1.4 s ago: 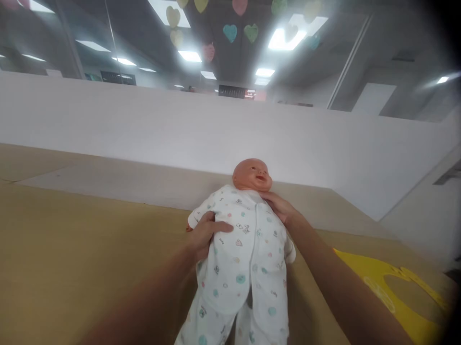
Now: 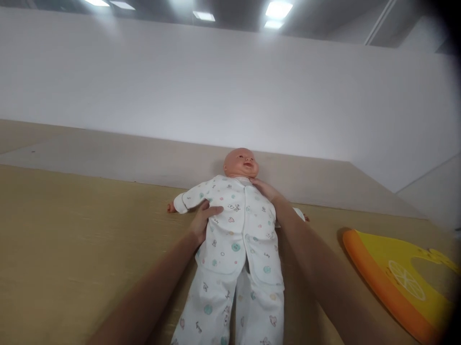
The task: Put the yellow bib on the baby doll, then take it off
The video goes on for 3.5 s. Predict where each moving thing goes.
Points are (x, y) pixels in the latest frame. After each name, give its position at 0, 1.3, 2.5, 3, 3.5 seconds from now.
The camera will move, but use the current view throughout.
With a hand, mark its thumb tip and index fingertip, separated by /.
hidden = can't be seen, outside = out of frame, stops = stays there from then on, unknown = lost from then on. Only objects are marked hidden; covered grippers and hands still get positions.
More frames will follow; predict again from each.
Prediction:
left hand: (224, 208)/(221, 200) (217, 204)/(223, 198) (223, 212)/(226, 209) stops
right hand: (246, 181)/(239, 182) (247, 184)/(241, 188) (255, 184)/(253, 180) (280, 241)/(269, 236) (278, 220)/(276, 222)

